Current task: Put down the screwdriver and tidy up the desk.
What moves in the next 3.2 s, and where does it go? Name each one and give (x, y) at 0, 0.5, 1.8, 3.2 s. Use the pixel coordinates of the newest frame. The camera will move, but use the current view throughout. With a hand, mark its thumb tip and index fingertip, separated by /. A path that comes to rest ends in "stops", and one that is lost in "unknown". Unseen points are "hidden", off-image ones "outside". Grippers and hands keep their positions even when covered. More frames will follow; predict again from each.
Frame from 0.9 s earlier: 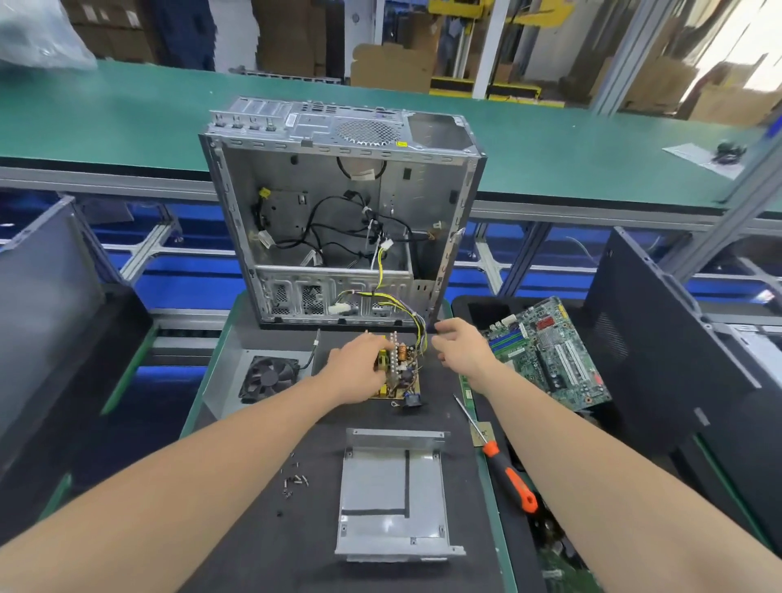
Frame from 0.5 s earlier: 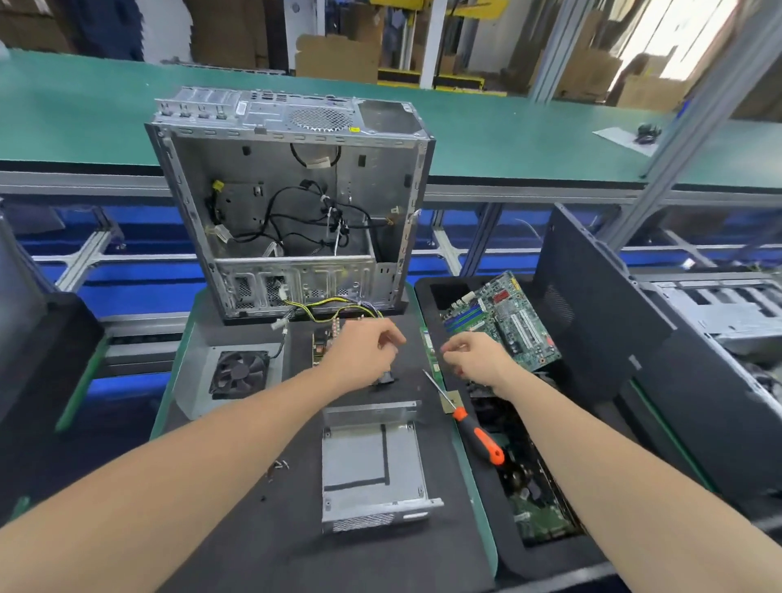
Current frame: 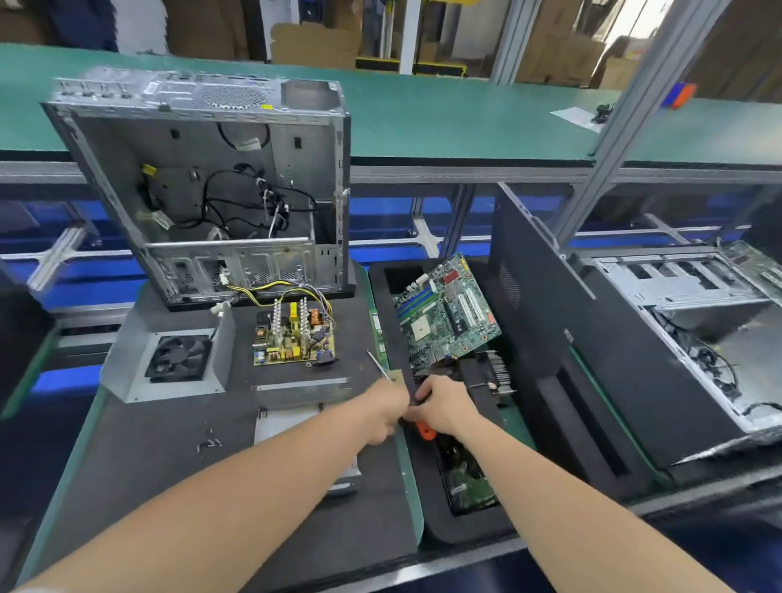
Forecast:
orange and black screwdriver: (401, 395) (392, 382) outside outside
left hand: (392, 402)/(404, 400) (388, 385)/(394, 392) outside outside
right hand: (404, 417)/(421, 405) (386, 407)/(394, 397) outside outside

